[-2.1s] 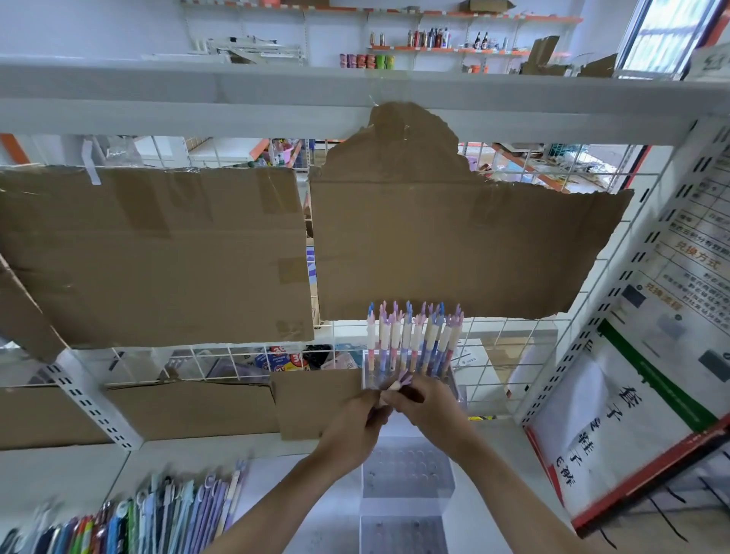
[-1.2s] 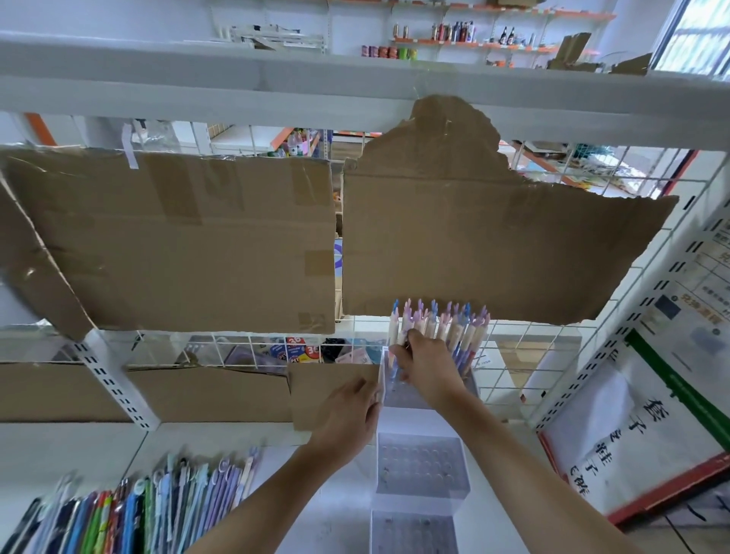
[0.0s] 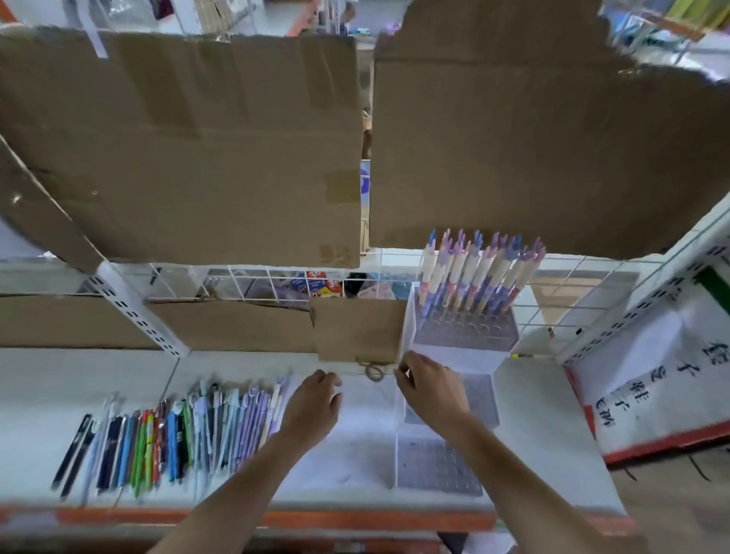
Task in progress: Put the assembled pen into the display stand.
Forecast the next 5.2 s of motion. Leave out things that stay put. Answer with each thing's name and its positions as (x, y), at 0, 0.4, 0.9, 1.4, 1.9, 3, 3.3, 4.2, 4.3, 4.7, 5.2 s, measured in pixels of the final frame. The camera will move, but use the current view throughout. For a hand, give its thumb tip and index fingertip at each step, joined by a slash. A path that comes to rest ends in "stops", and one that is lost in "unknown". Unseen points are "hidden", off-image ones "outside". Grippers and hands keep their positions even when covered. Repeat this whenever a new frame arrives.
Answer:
bunch of lavender and cream pens: (258, 423) (258, 423) (268, 412) (285, 407) (359, 377) (362, 330) (363, 329) (373, 341) (375, 342) (344, 353) (333, 357)
cream pen with pink tip: hidden hidden hidden hidden (378, 362) (447, 284) (444, 287) hidden hidden hidden hidden
cream pen with purple tip: hidden hidden hidden hidden hidden (376, 312) (377, 311) (475, 277) (486, 271) (516, 264) (475, 281)
cream pen with blue tip: hidden hidden hidden hidden (369, 353) (365, 300) (366, 302) (386, 313) (389, 314) (357, 332) (348, 332)
left hand: (337, 387)/(339, 381) (287, 436)/(280, 430) (273, 436)/(250, 423) (286, 426)/(275, 425) (374, 383)/(372, 397) (378, 331)/(374, 349) (379, 332)/(379, 348) (393, 353)/(396, 364) (392, 353)/(397, 363) (362, 365)/(371, 369) (351, 367)/(360, 371)
right hand: (398, 362)/(404, 360) (397, 386)/(404, 387) (399, 372)/(405, 386) (398, 373)/(404, 387) (385, 379)/(383, 393) (443, 287)/(447, 291) (439, 299)/(440, 288) (467, 273)/(482, 295) (479, 271)/(494, 296) (509, 264)/(516, 282) (462, 283)/(468, 289)

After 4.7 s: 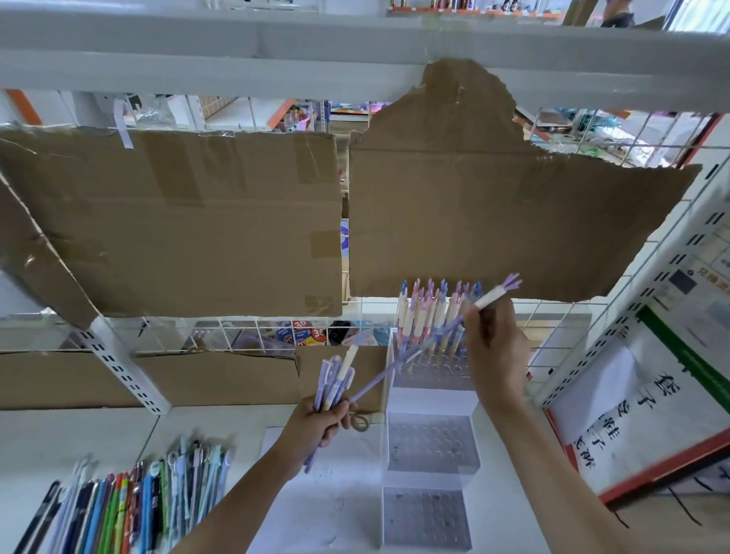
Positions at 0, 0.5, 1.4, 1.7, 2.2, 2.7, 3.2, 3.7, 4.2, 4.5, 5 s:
bunch of lavender and cream pens: (328, 394) (318, 398) (324, 392) (342, 387) (361, 393) (356, 397) (352, 387) (358, 389) (364, 393) (369, 398) (341, 393)
cream pen with purple tip: (477, 306) (446, 323) (440, 325) hidden hidden hidden hidden hidden hidden hidden hidden
cream pen with blue tip: (341, 375) (332, 375) (337, 368) (356, 369) (367, 362) (449, 328) (450, 324) (445, 327) hidden hidden hidden
lavender pen: hidden hidden hidden hidden hidden hidden hidden hidden hidden (399, 386) (416, 379)
left hand: (346, 407)/(355, 411) (336, 409)/(344, 413) (342, 402)/(349, 406) (359, 397)/(368, 403) (380, 394)/(388, 419) (371, 402)/(370, 423) (367, 385)/(366, 408) (372, 385)/(370, 410) (380, 393)/(390, 411) (387, 398)/(394, 424) (352, 397)/(360, 414)
right hand: (471, 306)/(478, 321) (435, 325)/(441, 330) (431, 348)/(436, 344) (400, 368)/(400, 388) (386, 360)/(382, 359) (455, 312)/(461, 331) (447, 316)/(452, 322) (440, 333)/(441, 342) (403, 388)/(398, 397) (393, 400)/(389, 408) (423, 374)/(419, 378)

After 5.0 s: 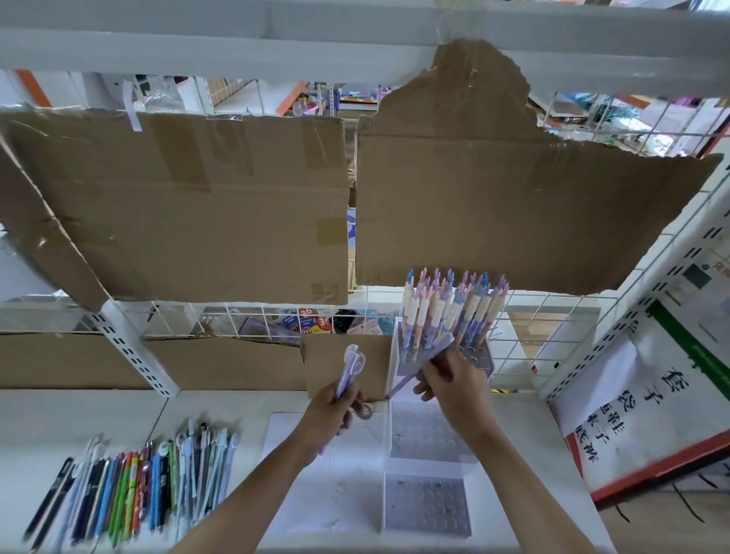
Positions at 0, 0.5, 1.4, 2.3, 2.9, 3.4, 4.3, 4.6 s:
bunch of lavender and cream pens: (346, 380) (338, 385) (352, 395) (348, 386) (352, 392) (383, 403) hidden hidden
lavender pen: (420, 368) (404, 391) stops
lavender pen: hidden hidden (367, 387) (419, 387) (406, 393) stops
lavender pen: hidden hidden hidden hidden hidden (403, 394) (422, 386) (419, 393)
left hand: (356, 384)/(364, 401) (348, 383)/(352, 401) (362, 399)/(371, 411) (356, 386)/(356, 403) (357, 396)/(367, 408) (391, 405)/(399, 431) (361, 400)/(371, 412) (368, 403)/(377, 415)
right hand: (427, 363)/(424, 367) (412, 389)/(409, 400) (408, 391)/(406, 394) (424, 381)/(422, 391) (410, 389)/(405, 400) (395, 406)/(397, 426) (428, 381)/(428, 396) (424, 393)/(418, 401)

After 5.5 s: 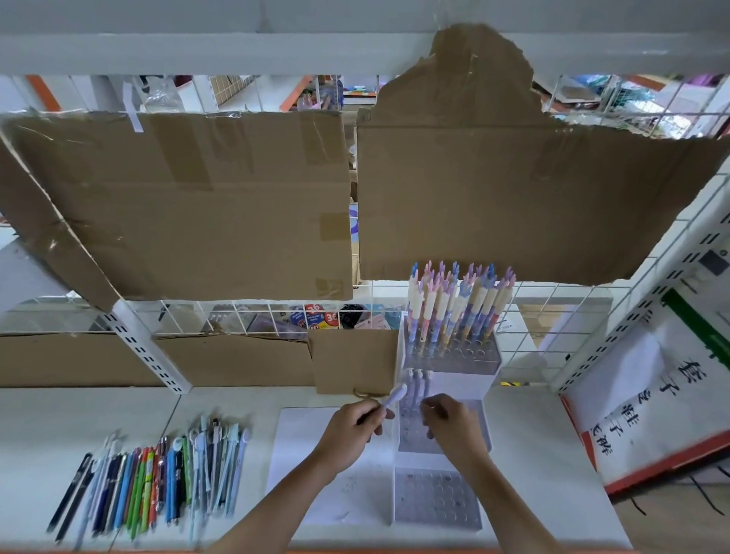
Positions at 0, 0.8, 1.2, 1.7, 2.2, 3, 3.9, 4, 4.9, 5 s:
lavender pen: (384, 404) (452, 379) (438, 386) (435, 392) (439, 389) hidden hidden hidden hidden hidden
bunch of pale blue pens: (227, 463) (227, 463) (227, 463) (227, 463) (227, 463) (223, 441) (272, 412) (284, 405) (375, 386) (382, 384)
left hand: (384, 405)/(393, 417) (410, 422)/(398, 404) (409, 422)/(398, 401) (405, 421)/(395, 402) (332, 442)/(326, 431) (242, 461)/(216, 446) (284, 423)/(280, 433) (299, 420)/(297, 426) (393, 398)/(391, 417) (396, 396)/(397, 413)
right hand: (425, 405)/(419, 406) (457, 373)/(458, 380) (441, 376)/(441, 388) (436, 397)/(441, 393) (368, 443)/(369, 438) (322, 491)/(324, 478) (326, 458)/(327, 458) (321, 433)/(322, 446) (403, 383)/(406, 394) (414, 386)/(414, 395)

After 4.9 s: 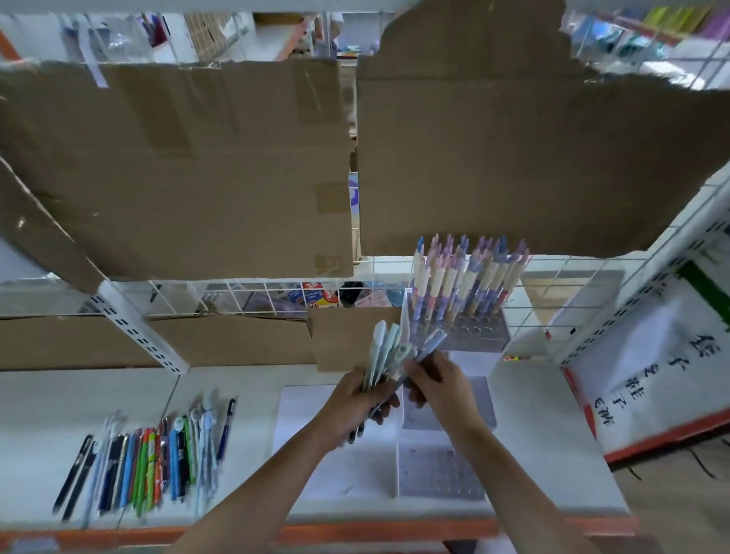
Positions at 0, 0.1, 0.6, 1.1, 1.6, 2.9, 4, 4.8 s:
bunch of pale blue pens: (380, 368) (388, 365) (381, 364) (377, 365) (390, 360) (395, 369) (400, 372) (430, 374)
pale blue pen: (417, 360) (426, 358) (464, 361) (453, 372) hidden hidden hidden hidden
pale blue pen: hidden hidden hidden hidden (406, 356) (471, 352) (464, 372) hidden
pale blue pen: hidden hidden hidden hidden hidden hidden (418, 357) (457, 362)
left hand: (398, 379)/(396, 398) (402, 376)/(402, 393) (390, 372)/(386, 387) (390, 371)/(387, 388) (399, 376)/(397, 386) (397, 379)/(405, 394) (407, 382)/(406, 401) (438, 387)/(438, 403)
right hand: (408, 362)/(411, 374) (420, 366)/(420, 375) (466, 362)/(466, 373) (458, 378)/(455, 384) (455, 377)/(448, 380) (470, 356)/(472, 367) (463, 372)/(464, 386) (449, 375)/(452, 396)

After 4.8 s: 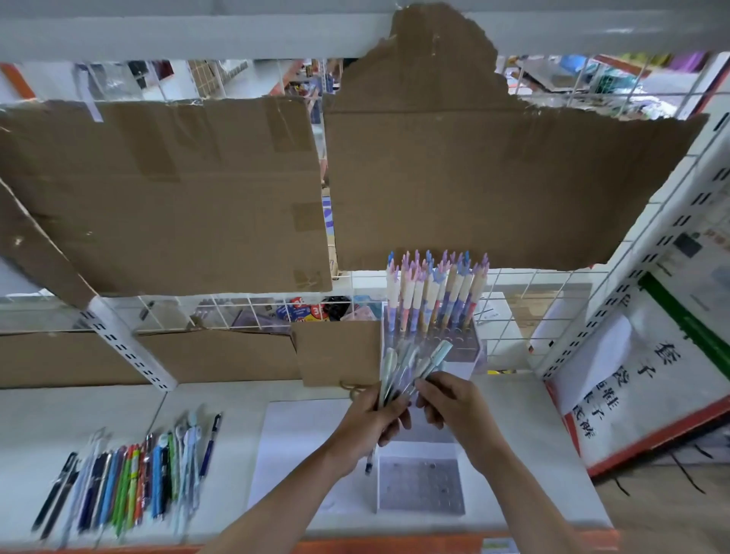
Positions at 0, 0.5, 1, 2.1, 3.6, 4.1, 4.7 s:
bunch of pale blue pens: (395, 379) (378, 368) (378, 373) (415, 381) (385, 378) (347, 370) (343, 375)
pale blue pen: (425, 370) (470, 360) (454, 382) hidden hidden hidden hidden
pale blue pen: hidden hidden (396, 368) (444, 386) hidden hidden hidden
pale blue pen: hidden hidden hidden hidden (412, 371) (419, 376) (392, 385)
left hand: (408, 394)/(408, 410) (385, 378)/(398, 392) (383, 385)/(395, 398) (425, 393)/(431, 414) (392, 394)/(396, 404) (349, 377)/(357, 384) (343, 386)/(357, 397)
right hand: (419, 382)/(420, 402) (470, 365)/(470, 375) (458, 389)/(460, 398) (428, 400)/(433, 413) (409, 387)/(404, 401) (416, 381)/(411, 396) (394, 393)/(388, 408)

